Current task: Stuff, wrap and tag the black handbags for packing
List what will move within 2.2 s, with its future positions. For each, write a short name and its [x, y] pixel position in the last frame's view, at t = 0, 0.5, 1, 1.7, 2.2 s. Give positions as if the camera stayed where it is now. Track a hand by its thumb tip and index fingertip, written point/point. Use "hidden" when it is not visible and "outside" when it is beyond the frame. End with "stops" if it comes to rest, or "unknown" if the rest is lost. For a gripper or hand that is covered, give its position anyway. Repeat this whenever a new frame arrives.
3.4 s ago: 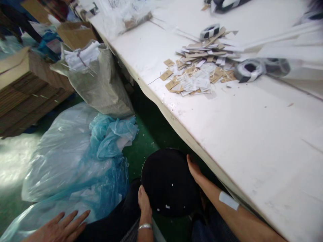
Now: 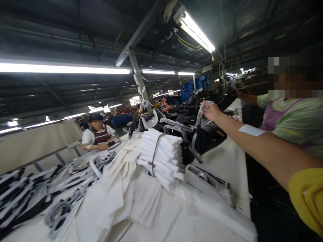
black handbag with gold clasp: [208, 136] [224, 183] hidden outside outside
right hand: [203, 99]/[201, 101] [207, 66]/[189, 77] unknown

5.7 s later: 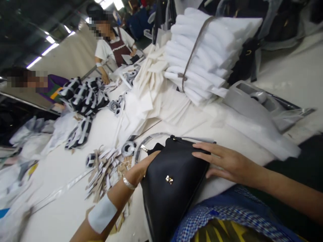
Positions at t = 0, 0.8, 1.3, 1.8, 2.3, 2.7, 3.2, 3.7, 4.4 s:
black handbag with gold clasp: [172, 185] [170, 193] [169, 191] [174, 193] [177, 185] [175, 185] [174, 188] [176, 192] [176, 191]
right hand: [206, 171]/[195, 154] [166, 188]/[164, 182] [166, 188]/[170, 181] [164, 182]/[177, 190] [146, 150]/[153, 148] [145, 157]/[150, 151] [150, 158]/[150, 155] [150, 163]/[154, 152] [151, 165]/[151, 162]

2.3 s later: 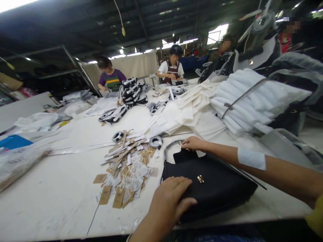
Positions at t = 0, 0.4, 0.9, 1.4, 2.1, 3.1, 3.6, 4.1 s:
black handbag with gold clasp: [207, 185] [205, 184] [205, 184] [206, 190] [207, 188] [206, 191] stops
left hand: [193, 199]/[191, 180] [181, 147]/[180, 141] [188, 147]/[187, 149] [192, 149]/[191, 152] [180, 147]/[179, 151] [149, 167]/[149, 165] outside outside/[211, 195]
right hand: [179, 147]/[183, 149] [183, 148]/[184, 148] [188, 151]/[185, 150] [189, 154]/[191, 149] [191, 155]/[189, 155] [195, 161]/[189, 158] unknown

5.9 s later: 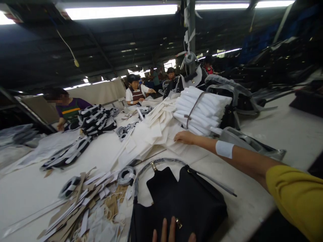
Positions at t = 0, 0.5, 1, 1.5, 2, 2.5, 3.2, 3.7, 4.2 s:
black handbag with gold clasp: hidden hidden [176, 211] [179, 224] [180, 223] [180, 222] [181, 221] [182, 219] [178, 215]
thin white wrapping sheet: [177, 143] [182, 144] [178, 143] [162, 185] [162, 179] [170, 216] [175, 224] [177, 218] [175, 214]
right hand: [176, 143]/[174, 139] [192, 159]/[191, 156] [186, 143]/[188, 144] [187, 223]/[159, 189] [184, 181]/[174, 182] [197, 236]/[172, 233] outside/[177, 234] outside/[179, 225] [195, 232]/[180, 222]

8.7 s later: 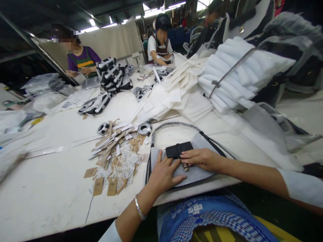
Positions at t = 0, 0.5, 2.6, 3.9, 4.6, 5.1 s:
left hand: [185, 178]/[182, 161] [184, 180]/[192, 174] [185, 184]/[191, 174] [187, 184]/[193, 173] [185, 178]/[192, 165] [185, 179]/[190, 165]

